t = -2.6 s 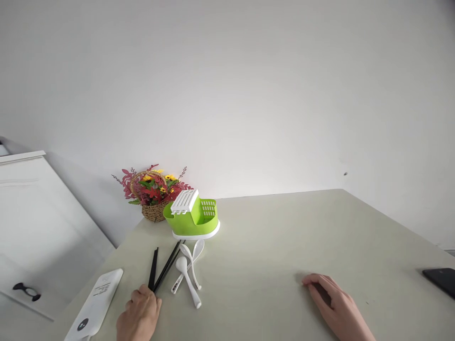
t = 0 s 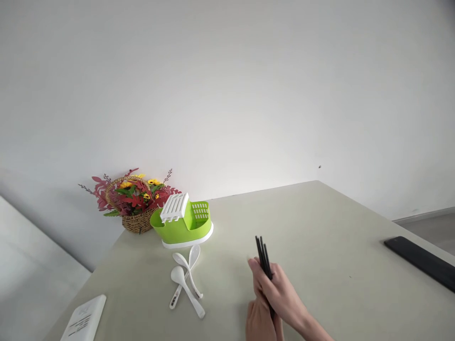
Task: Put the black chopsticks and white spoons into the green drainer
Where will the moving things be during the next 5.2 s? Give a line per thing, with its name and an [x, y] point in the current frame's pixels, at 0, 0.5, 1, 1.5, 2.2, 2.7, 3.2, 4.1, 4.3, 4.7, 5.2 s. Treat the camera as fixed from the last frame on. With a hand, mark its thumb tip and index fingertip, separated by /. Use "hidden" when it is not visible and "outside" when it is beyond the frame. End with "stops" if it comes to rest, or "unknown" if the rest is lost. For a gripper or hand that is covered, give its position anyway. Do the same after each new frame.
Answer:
black chopsticks: [266, 270] [258, 272] [261, 276] [274, 291] [271, 279] stops
white spoon: [186, 275] [186, 275] [186, 275] [186, 275] [186, 275] [191, 269] [194, 266] [285, 247] [297, 249] [309, 243] [306, 254]
white spoon: [188, 291] [188, 291] [188, 291] [188, 291] [187, 283] [182, 279] [182, 275] [267, 254] [280, 255] [289, 257] [286, 246]
white spoon: [189, 274] [189, 274] [189, 274] [189, 274] [189, 274] [188, 264] [191, 261] [273, 242] [287, 244] [301, 240] [307, 248]
left hand: [273, 308]/[273, 295] [267, 308]/[258, 282] [269, 308]/[261, 280] [274, 310]/[265, 280] [201, 284]/[180, 277] [186, 285]/[180, 289] [190, 278]/[184, 291] [272, 263]/[274, 273] [288, 267]/[287, 275] [295, 269]/[295, 276] [286, 259]/[288, 253]
right hand: [248, 262]/[263, 287] [247, 252]/[249, 262] [253, 257]/[251, 253] [258, 253]/[254, 245] [267, 252]/[268, 257] [265, 254]/[267, 260] [265, 255]/[268, 261] [287, 238]/[283, 256] [287, 237]/[289, 252] [301, 227]/[296, 238] [298, 234]/[311, 250]

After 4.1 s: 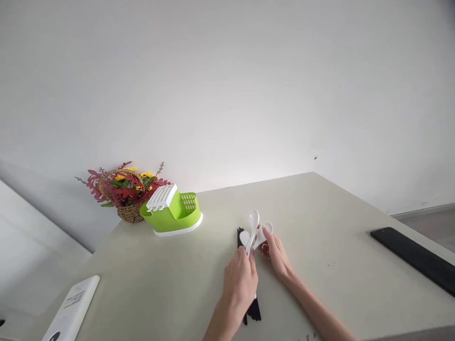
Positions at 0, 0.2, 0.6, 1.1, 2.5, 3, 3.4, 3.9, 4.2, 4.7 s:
green drainer: [173, 212] [173, 212] [173, 212] [173, 212] [173, 212] [174, 214] [182, 214] [224, 204] [238, 203] [238, 203]
white spoon: [262, 237] [273, 239] [286, 233] [283, 244] [282, 259] [285, 264] stops
white spoon: [246, 243] [258, 244] [268, 246] [266, 236] [271, 259] [268, 258] stops
white spoon: [252, 232] [265, 234] [280, 230] [286, 238] [279, 253] [278, 249] stops
left hand: [248, 252]/[251, 261] [262, 255]/[263, 263] [270, 257]/[271, 264] [262, 248]/[266, 243] [261, 246]/[264, 241] [174, 185]/[169, 183] [187, 188]/[182, 183] [234, 174]/[224, 173] unknown
right hand: [263, 228]/[259, 245] [264, 228]/[266, 241] [280, 218]/[277, 228] [278, 225]/[290, 240] [275, 235]/[274, 229] [276, 237]/[274, 230] [278, 235]/[275, 232] [285, 229]/[281, 230] [287, 228]/[283, 230] [286, 230]/[283, 233]

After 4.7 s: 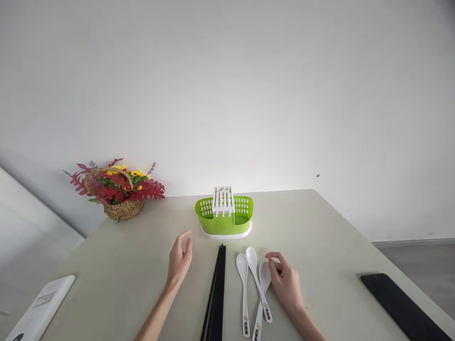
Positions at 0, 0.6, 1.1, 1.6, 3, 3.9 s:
black chopsticks: [212, 294] [211, 304] [192, 299] [165, 299] [193, 303] [165, 329]
left hand: [191, 238]/[191, 233] [209, 321]/[205, 291] [183, 318]/[183, 316] [147, 323]/[148, 322] [187, 325]/[194, 320] unknown
right hand: [269, 262]/[267, 262] [273, 265]/[271, 264] [275, 278]/[274, 274] [274, 282]/[274, 274] [178, 297]/[182, 318] [165, 305]/[169, 317]

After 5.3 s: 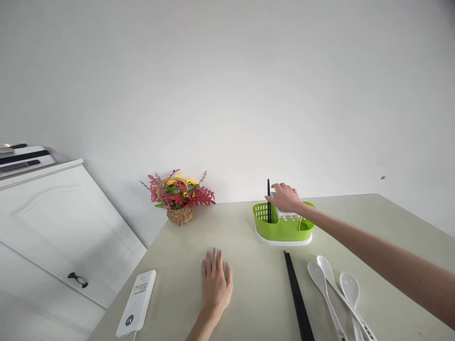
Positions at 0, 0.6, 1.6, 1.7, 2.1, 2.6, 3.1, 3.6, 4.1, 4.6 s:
black chopsticks: [269, 201] [282, 199] stops
black chopsticks: [299, 296] [299, 296] [301, 307] [301, 305] [298, 302] [301, 297] [314, 305] [274, 186] [279, 196] [278, 198]
left hand: [226, 267]/[221, 252] [227, 266]/[222, 252] [228, 267]/[223, 252] [228, 267]/[223, 252] [228, 267]/[223, 252] [233, 265]/[233, 257] [307, 249]/[304, 256] [266, 166]/[262, 167] [282, 185]/[275, 185] [243, 237]/[243, 242]
right hand: [267, 195]/[272, 187] [283, 203]/[284, 195] [296, 284]/[296, 287] [293, 281]/[295, 287] [292, 277]/[295, 282] [295, 273]/[307, 290] [306, 283]/[319, 295] [384, 324]/[395, 340] outside [307, 307]/[306, 308]

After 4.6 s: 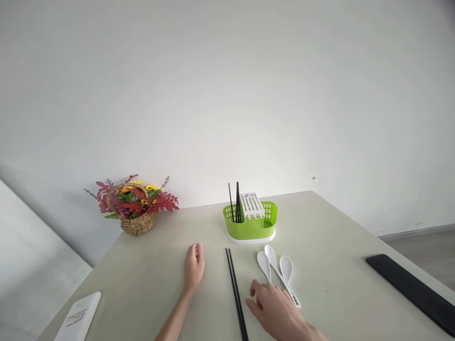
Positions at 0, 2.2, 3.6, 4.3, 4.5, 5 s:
black chopsticks: [237, 294] [205, 212] [237, 202] stops
white spoon: [287, 281] [287, 281] [287, 281] [289, 288] [287, 290] [304, 307]
left hand: [202, 244]/[203, 248] [189, 200]/[189, 201] [202, 235]/[203, 245] [209, 281]/[212, 292] stops

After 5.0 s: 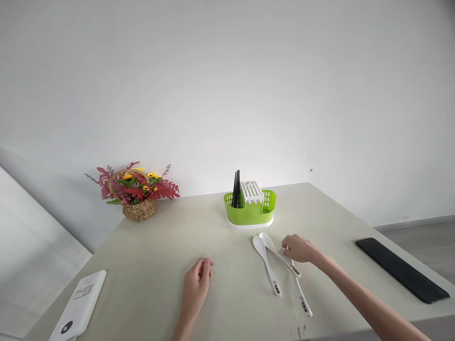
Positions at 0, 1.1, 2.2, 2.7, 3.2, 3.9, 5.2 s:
white spoon: [296, 282] [310, 298] [281, 214] [238, 190] [238, 206] stops
right hand: [288, 252]/[283, 253] [280, 261]/[281, 253] [282, 199]/[275, 199] [250, 180]/[247, 181] [247, 204]/[238, 204] [269, 220]/[258, 218] [288, 268]/[295, 276]

